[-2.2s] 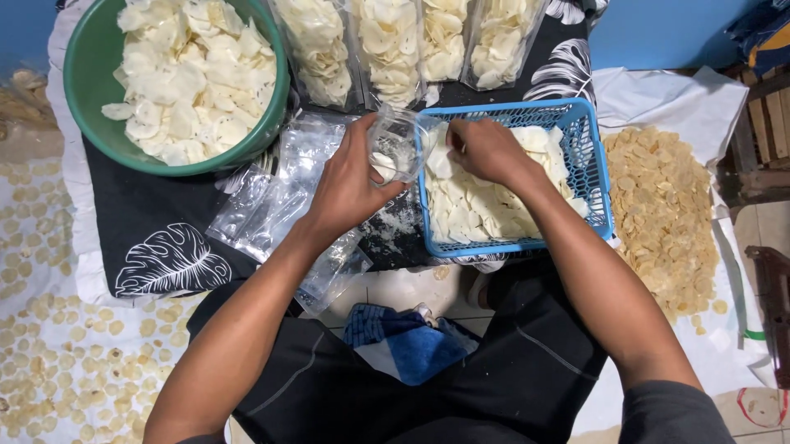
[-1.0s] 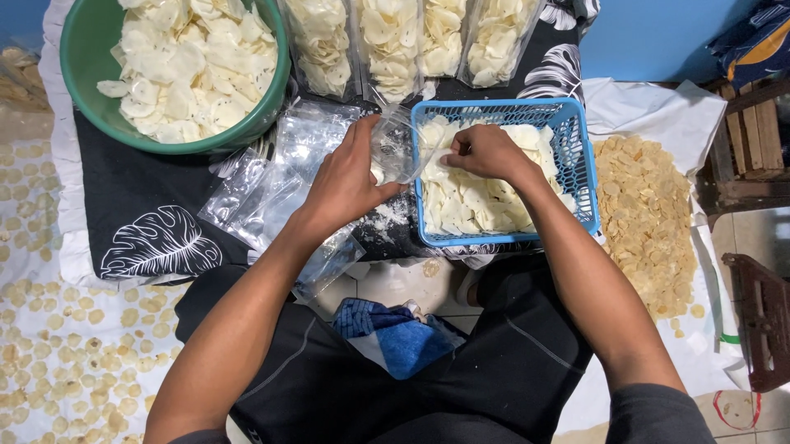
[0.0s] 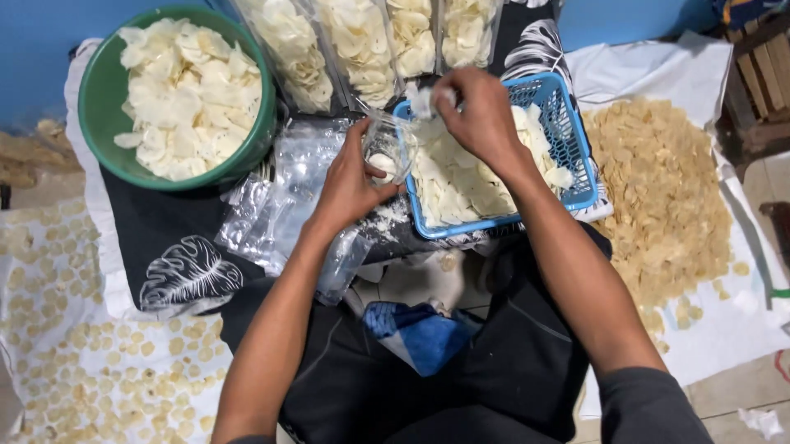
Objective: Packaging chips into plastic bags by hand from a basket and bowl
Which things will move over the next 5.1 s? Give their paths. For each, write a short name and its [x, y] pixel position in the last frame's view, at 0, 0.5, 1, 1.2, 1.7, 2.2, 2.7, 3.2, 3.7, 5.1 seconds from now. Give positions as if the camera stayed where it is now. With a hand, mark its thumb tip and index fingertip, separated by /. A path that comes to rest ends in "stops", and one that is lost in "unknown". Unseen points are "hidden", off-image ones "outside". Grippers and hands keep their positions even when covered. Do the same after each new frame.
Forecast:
clear plastic bag: [386, 150] [381, 152] [363, 151] [365, 153] [391, 162] [368, 148] [382, 158] [386, 160] [388, 162] [388, 154]
pale round chip: [422, 100] [399, 134] hidden hidden hidden hidden hidden hidden hidden hidden
left hand: [399, 194]/[369, 124] [391, 186]/[364, 124] [383, 174]/[345, 130] [384, 183]/[346, 136] [396, 193]/[370, 138] [383, 174]/[342, 130] [387, 184]/[357, 132] [389, 187]/[366, 136] [396, 189]/[365, 132] [397, 189]/[359, 129]
right hand: [441, 101]/[444, 100] [416, 127]/[415, 115] [459, 158]/[462, 149] [464, 143]/[466, 140] [431, 128]/[428, 113] [440, 129]/[438, 120] [455, 147]/[453, 133] [455, 166]/[448, 154] [445, 119]/[446, 107] [476, 194]/[456, 185]

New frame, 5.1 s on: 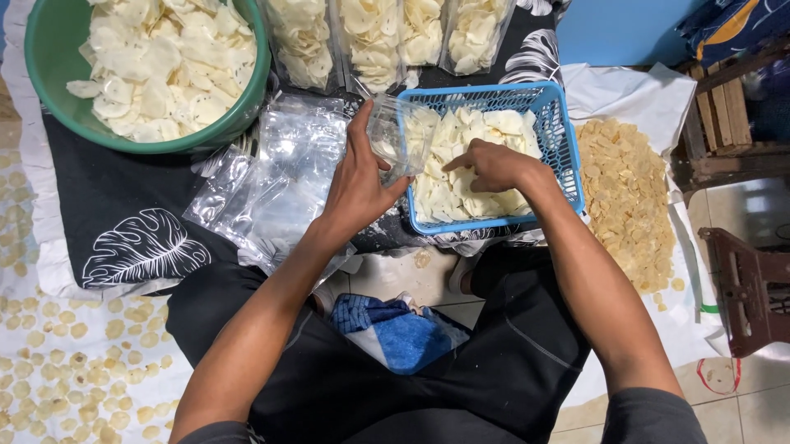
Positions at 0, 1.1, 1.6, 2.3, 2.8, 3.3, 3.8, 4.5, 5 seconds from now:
clear plastic bag: [397, 134] [399, 135] [399, 135] [403, 135] [404, 135] [405, 137] [407, 137] [410, 137] [377, 128]
pale round chip: hidden hidden hidden hidden hidden hidden [462, 90] [417, 141] hidden
left hand: [401, 174]/[369, 103] [400, 175]/[372, 102] [404, 177]/[370, 102] [400, 176]/[376, 104] [398, 176]/[377, 105] [399, 177]/[378, 106] [406, 178]/[376, 106] [403, 178]/[376, 106] [388, 167]/[350, 99]
right hand: [475, 185]/[454, 173] [425, 176]/[429, 166] [465, 98]/[466, 93] [443, 133]/[447, 134] [449, 159]/[453, 156] [443, 148]/[454, 152] [469, 99]/[468, 106] [487, 89]/[461, 87] [498, 119]/[515, 116]

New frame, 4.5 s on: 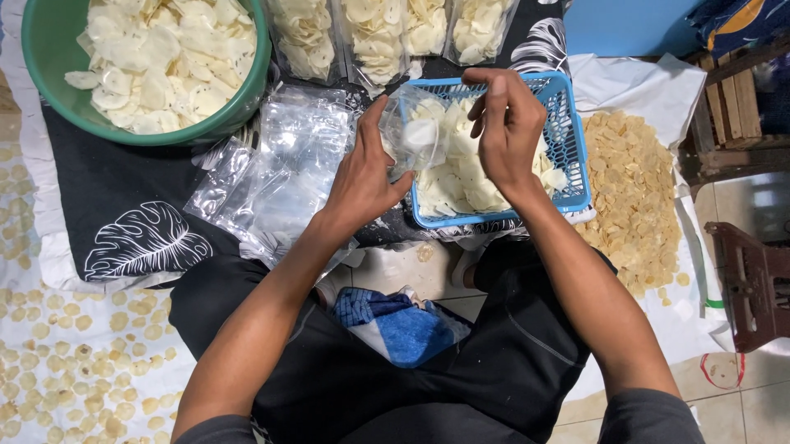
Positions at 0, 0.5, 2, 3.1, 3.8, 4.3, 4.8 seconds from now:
clear plastic bag: [412, 131] [378, 122] [390, 126] stops
left hand: [405, 172]/[378, 99] [390, 161]/[350, 92] [405, 168]/[363, 95] [407, 174]/[367, 97] [407, 167]/[372, 95] stops
right hand: [492, 80]/[464, 79] [503, 112]/[520, 109] [446, 153]/[446, 131] [466, 97]/[471, 99] [453, 161]/[451, 145] [449, 153]/[449, 140] [449, 154]/[447, 139]

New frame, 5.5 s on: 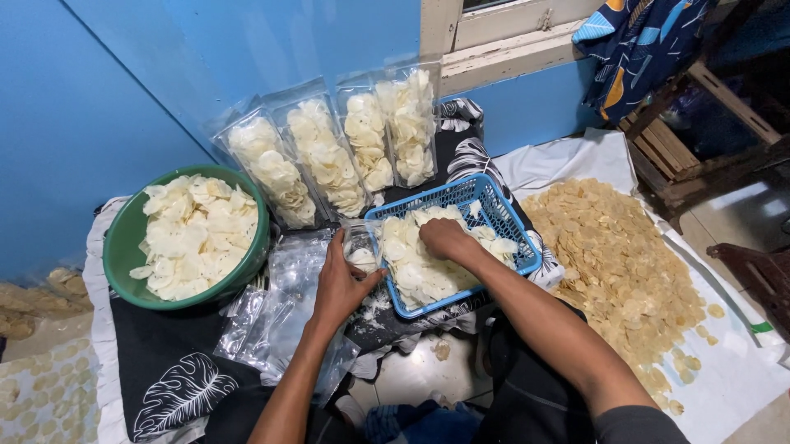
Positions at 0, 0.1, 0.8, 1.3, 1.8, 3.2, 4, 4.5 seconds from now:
pale round chip: hidden hidden hidden hidden hidden hidden [385, 227] [388, 253]
right hand: [430, 250]/[428, 244] [430, 242]/[428, 235] [400, 211]/[394, 204] [417, 200]/[410, 192] [403, 211]/[404, 194] [409, 258]/[400, 242] [396, 231]/[397, 228] [385, 236]/[376, 228]

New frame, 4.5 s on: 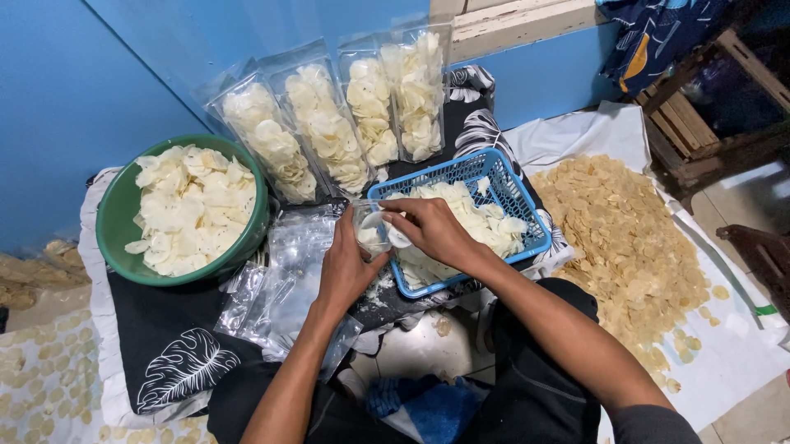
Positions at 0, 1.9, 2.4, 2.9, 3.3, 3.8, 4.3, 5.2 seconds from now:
clear plastic bag: [370, 227] hidden hidden [354, 248] [372, 247] [379, 245] [383, 243] [347, 229]
pale round chip: hidden hidden hidden hidden [425, 190] [396, 203] [390, 217] hidden
right hand: [392, 214]/[382, 205] [409, 252]/[412, 250] [414, 246]/[412, 251] [415, 238]/[415, 244] [429, 192]/[428, 181] [398, 208]/[400, 195] [393, 212]/[388, 205] [435, 191]/[443, 188]

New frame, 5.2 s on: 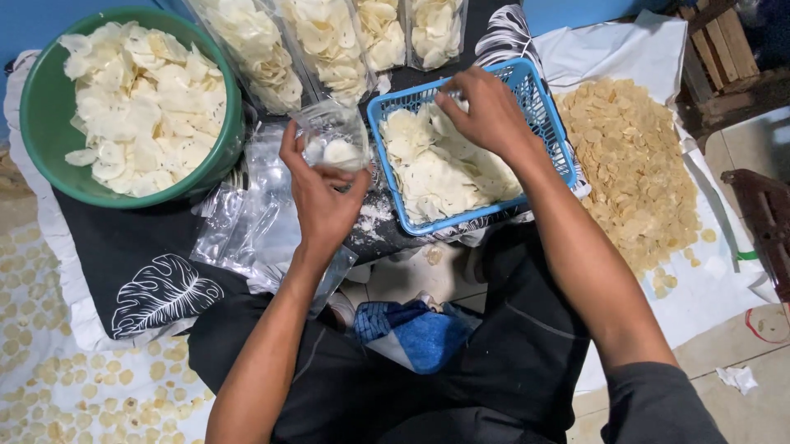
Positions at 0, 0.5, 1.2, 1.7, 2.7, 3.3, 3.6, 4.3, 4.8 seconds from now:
clear plastic bag: [331, 138] [348, 157] [352, 153] [369, 152] [332, 141] [335, 155] [326, 156] [333, 171] [337, 167]
pale round chip: hidden hidden [445, 122] [386, 125] hidden hidden hidden hidden hidden
left hand: [364, 174]/[292, 124] [388, 181]/[311, 137] [390, 179]/[322, 139] [388, 186]/[336, 130] [354, 171]/[301, 120] [363, 176]/[301, 131] [358, 183]/[296, 137] [348, 189]/[290, 149] [362, 188]/[307, 142]
right hand: [442, 98]/[451, 95] [436, 146]/[434, 142] [449, 124]/[452, 116] [381, 135]/[381, 117] [408, 103]/[408, 97] [416, 168]/[409, 154] [413, 160]/[407, 152] [409, 159]/[412, 162] [410, 137]/[409, 133]

